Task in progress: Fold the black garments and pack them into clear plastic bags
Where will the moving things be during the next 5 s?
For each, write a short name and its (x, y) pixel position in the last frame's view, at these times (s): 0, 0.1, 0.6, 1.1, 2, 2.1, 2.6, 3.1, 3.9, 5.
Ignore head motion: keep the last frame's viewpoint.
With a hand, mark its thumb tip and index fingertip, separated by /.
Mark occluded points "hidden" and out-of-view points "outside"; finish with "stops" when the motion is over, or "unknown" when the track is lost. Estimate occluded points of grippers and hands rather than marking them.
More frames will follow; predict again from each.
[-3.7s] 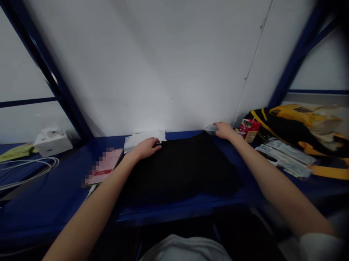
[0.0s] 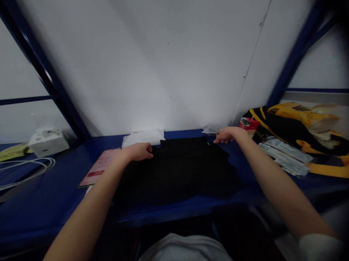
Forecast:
black garment: (178, 172) (178, 171) (176, 171) (176, 163) (168, 161) (168, 160) (177, 151) (182, 153) (177, 150) (185, 152)
left hand: (152, 156)/(150, 154) (152, 155)/(151, 150) (132, 204)/(138, 186) (131, 162)/(129, 164) (127, 186)/(125, 170) (127, 180)/(124, 168) (162, 153)/(161, 135) (164, 153)/(160, 149) (142, 148)/(143, 131) (175, 156)/(172, 146)
right hand: (213, 143)/(217, 140) (213, 140)/(218, 141) (229, 185)/(219, 174) (220, 152)/(218, 154) (208, 150)/(207, 152) (206, 150)/(205, 152) (206, 151)/(204, 153) (206, 150)/(204, 153) (213, 140)/(210, 140) (209, 161)/(193, 149)

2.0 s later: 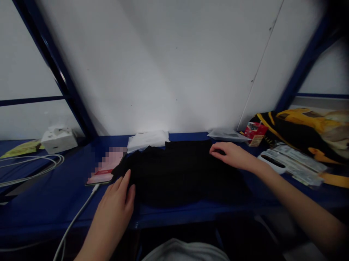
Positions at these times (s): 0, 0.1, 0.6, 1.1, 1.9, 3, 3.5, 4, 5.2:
black garment: (173, 163) (173, 162) (183, 154) (187, 156) (182, 152) (190, 155) (190, 152) (192, 135) hidden
clear plastic bag: (148, 139) (148, 139) (148, 139) (148, 139) (148, 139) (148, 139) (148, 139) (148, 139) (180, 146)
left hand: (132, 186)/(131, 170) (133, 180)/(130, 168) (168, 155)/(168, 137) (170, 155)/(165, 151) (148, 149)/(150, 132) (181, 158)/(177, 148) (182, 151)/(173, 140) (171, 133)/(173, 136) (166, 147)/(171, 146)
right hand: (214, 154)/(212, 156) (212, 153)/(211, 156) (211, 155)/(209, 157) (212, 154)/(210, 156) (219, 144)/(216, 144) (215, 165)/(199, 152) (204, 173)/(194, 143) (199, 140)/(196, 131) unknown

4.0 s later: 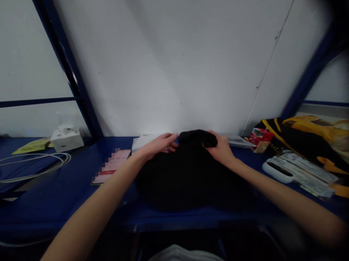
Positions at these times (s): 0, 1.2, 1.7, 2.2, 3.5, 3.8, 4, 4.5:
black garment: (197, 138) hidden (179, 163) hidden (182, 151) hidden hidden hidden
clear plastic bag: (149, 140) (186, 149) (199, 146) (191, 143) (190, 141) stops
left hand: (177, 136)/(178, 139) (171, 150)/(176, 149) (179, 155)/(186, 148) (175, 151)/(179, 144) (176, 147)/(177, 151) (179, 149)/(180, 151) (177, 149)/(178, 150) (178, 152)/(178, 151)

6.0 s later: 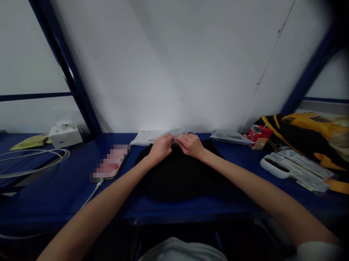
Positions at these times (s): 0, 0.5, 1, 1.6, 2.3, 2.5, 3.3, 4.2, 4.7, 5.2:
clear plastic bag: (180, 134) (177, 134) (177, 135) (184, 135) (188, 127) (210, 120) (224, 128) stops
black garment: (184, 173) (184, 173) (184, 173) (184, 173) (184, 173) (184, 173) (185, 167) (187, 166) (188, 169) (192, 172)
left hand: (172, 142)/(173, 146) (170, 141)/(172, 145) (171, 140)/(171, 141) (169, 139)/(168, 142) (171, 139)/(173, 134) (168, 140)/(171, 134) (168, 150)/(170, 141) (171, 147)/(173, 144) (172, 156)/(172, 157) (173, 177)/(175, 170)
right hand: (178, 143)/(177, 143) (178, 142)/(178, 143) (183, 139)/(182, 138) (197, 133)/(197, 134) (202, 131)/(193, 124) (220, 126)/(214, 118) (205, 143)/(203, 142) (218, 146)/(214, 145) (218, 155)/(215, 154) (227, 175)/(222, 171)

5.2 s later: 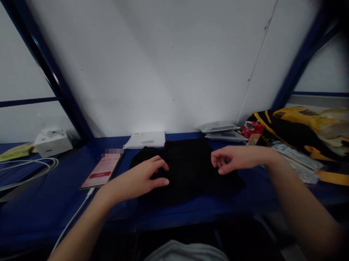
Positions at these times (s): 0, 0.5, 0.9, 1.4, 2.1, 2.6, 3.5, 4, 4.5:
black garment: (185, 176) (185, 182) (182, 167) (178, 162) (172, 162) (183, 153) (187, 153) (182, 150) (188, 151)
left hand: (167, 182)/(169, 174) (143, 193)/(146, 192) (145, 164)/(143, 164) (139, 162)/(135, 160) (151, 182)/(146, 167) (174, 164)/(169, 146) (174, 163)/(175, 153) (153, 143)/(156, 129) (203, 176)/(201, 168)
right hand: (223, 175)/(218, 171) (233, 182)/(230, 181) (219, 154)/(219, 155) (215, 151)/(209, 146) (174, 166)/(170, 156) (189, 145)/(184, 142) (203, 145)/(199, 146) stops

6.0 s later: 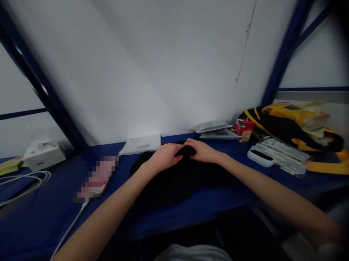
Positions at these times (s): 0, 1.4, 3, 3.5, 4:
black garment: (186, 152) (194, 130) (170, 149) (174, 151) hidden
clear plastic bag: (142, 144) (184, 150) (179, 142) (176, 142) (176, 142)
left hand: (183, 156)/(184, 154) (170, 157)/(176, 151) (164, 151)/(163, 154) (167, 151)/(167, 152) (166, 155)/(166, 151)
right hand: (189, 158)/(184, 152) (203, 134)/(203, 136) (171, 148)/(170, 147) (177, 151)/(169, 144) unknown

